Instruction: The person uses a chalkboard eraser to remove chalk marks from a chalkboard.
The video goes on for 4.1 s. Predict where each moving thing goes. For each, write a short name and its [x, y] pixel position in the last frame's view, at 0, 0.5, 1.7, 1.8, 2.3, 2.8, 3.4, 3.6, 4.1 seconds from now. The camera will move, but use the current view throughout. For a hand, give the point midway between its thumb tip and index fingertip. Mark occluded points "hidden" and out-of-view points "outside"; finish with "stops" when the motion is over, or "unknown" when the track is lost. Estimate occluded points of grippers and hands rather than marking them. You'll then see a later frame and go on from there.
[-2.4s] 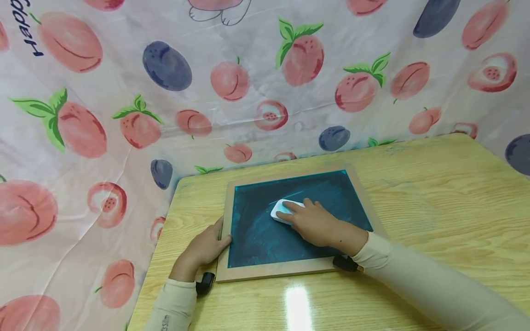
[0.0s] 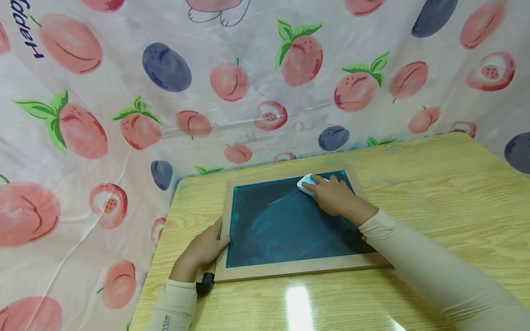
white and blue chalkboard eraser: [312, 186] [308, 188] [298, 190] [298, 191] [284, 199] [265, 214] [306, 190] [306, 191] [317, 194]
right hand: [308, 190] [303, 193] [294, 195] [294, 195] [279, 206] [263, 222] [302, 195] [302, 195] [316, 199]

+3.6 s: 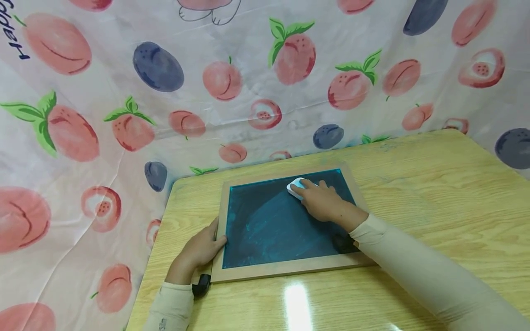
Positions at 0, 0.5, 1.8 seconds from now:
white and blue chalkboard eraser: [301, 189] [312, 192] [376, 188]
right hand: [297, 194] [311, 198] [373, 189]

